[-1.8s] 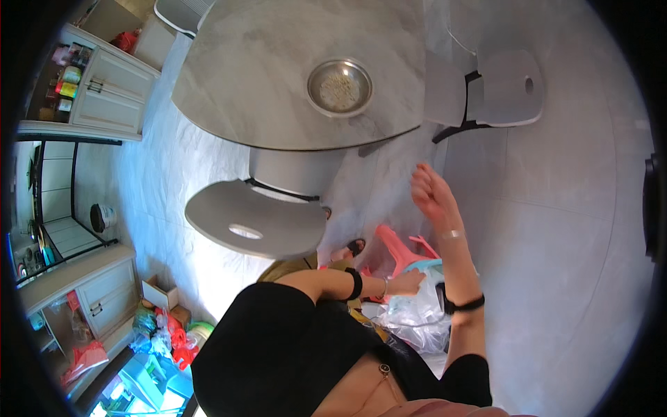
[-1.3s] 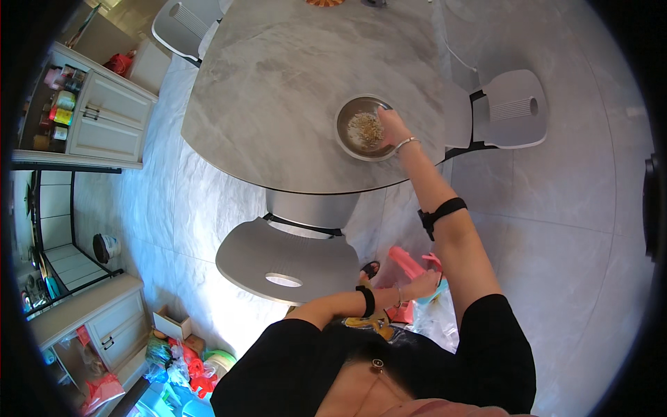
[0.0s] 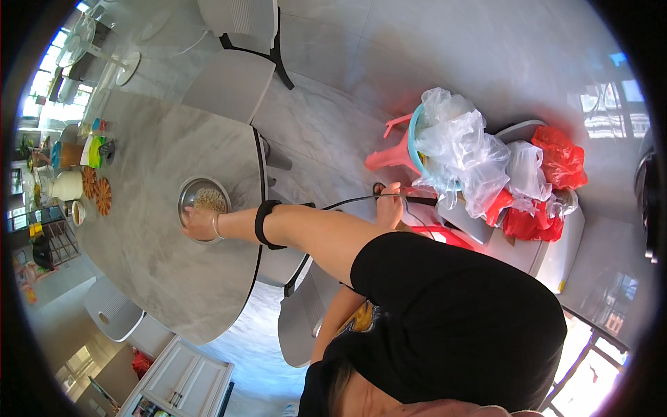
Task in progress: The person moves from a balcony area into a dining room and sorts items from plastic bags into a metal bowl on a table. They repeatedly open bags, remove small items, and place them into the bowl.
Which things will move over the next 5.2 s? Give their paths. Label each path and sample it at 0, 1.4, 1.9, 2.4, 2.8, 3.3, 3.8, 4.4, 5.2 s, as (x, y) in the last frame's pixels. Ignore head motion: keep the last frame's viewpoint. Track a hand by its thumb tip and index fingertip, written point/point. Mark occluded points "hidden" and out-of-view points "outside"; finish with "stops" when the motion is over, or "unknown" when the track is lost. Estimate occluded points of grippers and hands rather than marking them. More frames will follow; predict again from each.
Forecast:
puffy clear plastic bag: (443, 144) (413, 119) (453, 123) (458, 121) stops
large translucent bag of dried herbs: (477, 167) (477, 167) (469, 143) (470, 144) (483, 155) (500, 129) (488, 129) (503, 133) (495, 124)
clear bag of red dates: hidden (485, 176) (510, 148) (510, 148) (510, 148) (510, 148) (510, 148) (510, 148) hidden
left hand: (396, 195)/(393, 191) (412, 138)/(412, 134) (449, 163)/(449, 148) (434, 136)/(429, 140) (458, 159)/(449, 139) (460, 133)/(460, 121) (462, 125)/(461, 119) (474, 136)/(472, 128) (471, 137)/(465, 128)
right hand: (192, 231)/(186, 224) (471, 185)/(469, 184) (458, 146)/(456, 143) (469, 185)/(475, 155) (481, 166)/(483, 172) (496, 117)/(485, 120) (465, 151)/(467, 141) (478, 153)/(477, 147) (474, 144)/(474, 133)

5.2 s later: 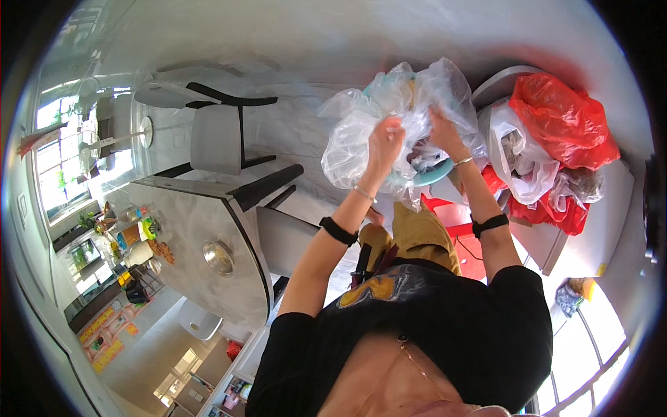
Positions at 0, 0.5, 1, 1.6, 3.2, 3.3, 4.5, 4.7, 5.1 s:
large translucent bag of dried herbs: (429, 109) (429, 120) (440, 125) (437, 124) (440, 136) (439, 136) (339, 200) (304, 232) (261, 293)
handful of tan dried herbs: hidden hidden hidden hidden hidden hidden hidden (411, 142) (212, 264)
left hand: (406, 134)/(401, 121) (383, 153)/(386, 140) (405, 152)/(396, 145) (422, 143)/(420, 149) (402, 124)/(405, 131) (404, 127)/(406, 134) (388, 135)/(379, 125) (349, 164)/(346, 158) (319, 212)/(324, 215)
right hand: (435, 124)/(433, 109) (394, 156)/(392, 153) (422, 154)/(427, 155) (415, 153)/(421, 149) (395, 136)/(396, 136) (393, 134)/(395, 136) (422, 118)/(424, 128) (400, 123)/(403, 134) (215, 245)/(217, 249)

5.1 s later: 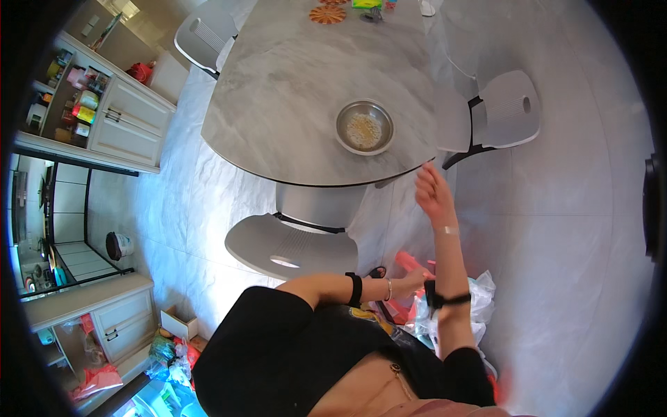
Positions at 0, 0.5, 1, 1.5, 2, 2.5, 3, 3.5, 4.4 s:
large translucent bag of dried herbs: (471, 302) (471, 302) (471, 302) (471, 302) (471, 302) (471, 302) (500, 364) (502, 356) (511, 343)
clear bag of red dates: hidden hidden hidden hidden hidden hidden hidden (436, 352) (432, 335)
handful of tan dried herbs: (428, 172) (378, 130) (369, 124) (363, 128) (363, 128) (363, 128) (363, 128) hidden hidden
left hand: (434, 278)/(433, 284) (428, 254)/(432, 259) (434, 258)/(435, 262) (434, 257)/(434, 264) (406, 269)/(410, 272) (405, 284)/(408, 279) (440, 314)/(445, 325) (461, 299)/(473, 297) (478, 294)/(474, 291)
right hand: (429, 166)/(431, 174) (378, 121)/(379, 122) (371, 118)/(378, 119) (371, 113)/(372, 107) (364, 126)/(369, 114) (408, 297)/(413, 290) (417, 323)/(416, 324) (421, 336)/(420, 336) (413, 330)/(421, 326)

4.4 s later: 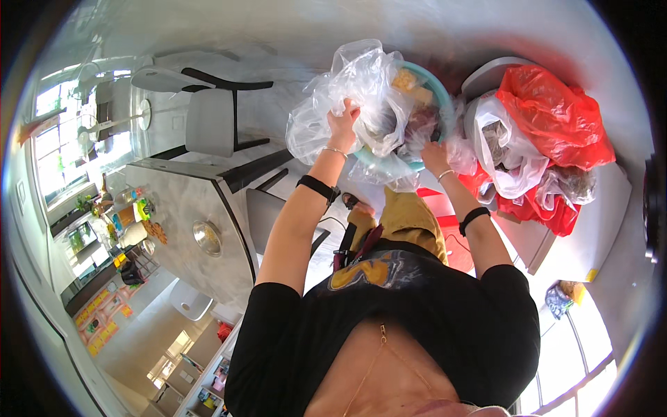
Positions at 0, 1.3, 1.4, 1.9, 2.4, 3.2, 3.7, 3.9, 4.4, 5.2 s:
large translucent bag of dried herbs: (370, 99) (375, 92) (375, 92) (375, 86) (376, 85) (378, 81) (379, 67) (376, 67) (373, 67) (386, 87)
clear bag of red dates: (436, 136) (452, 145) (452, 145) (452, 145) (452, 145) (415, 136) (420, 143) (417, 144) (430, 146) (430, 146)
left hand: (349, 98)/(349, 101) (345, 104)/(337, 98) (343, 108)/(332, 103) (347, 107)/(339, 105) (346, 101)/(341, 97) (379, 90)/(368, 94) (383, 70)/(368, 72) (375, 68)/(360, 70) (378, 70)/(361, 69) (390, 126)/(378, 103)
right hand: (421, 163)/(421, 148) (435, 146)/(435, 149) (431, 144)/(431, 147) (389, 124)/(382, 118) (403, 144)/(402, 144) (424, 112)/(430, 97) (430, 176)/(429, 176) (413, 170)/(411, 170) (384, 171)/(379, 163) (404, 168)/(399, 162)

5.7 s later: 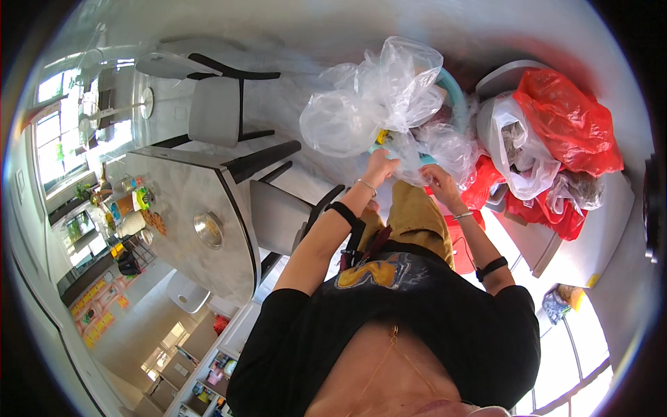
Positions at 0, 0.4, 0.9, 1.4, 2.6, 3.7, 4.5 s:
large translucent bag of dried herbs: (406, 85) (406, 85) (406, 85) (406, 85) (406, 85) (406, 85) (413, 125)
small clear bag of dark pieces: (406, 158) (396, 157) (397, 147) (410, 152) hidden (391, 174) (391, 174)
left hand: (396, 154)/(389, 156) (383, 141)/(383, 142) (383, 153)/(384, 153) (391, 155)/(390, 154) (290, 256)/(295, 251) (302, 252)/(307, 246) (390, 122)/(380, 112)
right hand: (432, 180)/(425, 174) (416, 165)/(407, 156) (390, 151)/(392, 149) (420, 131)/(422, 131) (206, 212)/(208, 213) (319, 175)/(306, 164) (431, 159)/(428, 159)

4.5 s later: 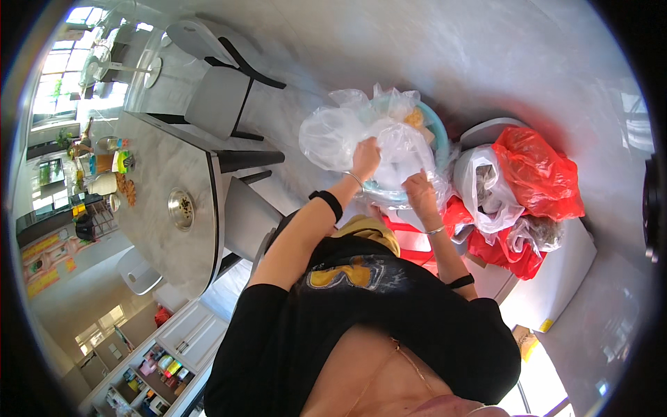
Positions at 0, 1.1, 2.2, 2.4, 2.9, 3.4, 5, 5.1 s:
large translucent bag of dried herbs: (400, 154) (400, 161) (402, 156) (397, 151) (397, 148) (384, 143) (388, 149) (387, 149)
left hand: (380, 149)/(374, 139) (392, 199)/(390, 196) (389, 176)/(386, 176) (371, 140)/(368, 148) (371, 132)/(367, 132) (358, 152)/(347, 134) (360, 148)/(357, 144) (356, 145)/(353, 141)
right hand: (409, 188)/(406, 187) (405, 183)/(409, 175) (413, 129)/(415, 126) (412, 131)/(416, 113) (430, 134)/(434, 135) (384, 158)/(383, 153) (425, 163)/(426, 161) (425, 162)/(425, 160)

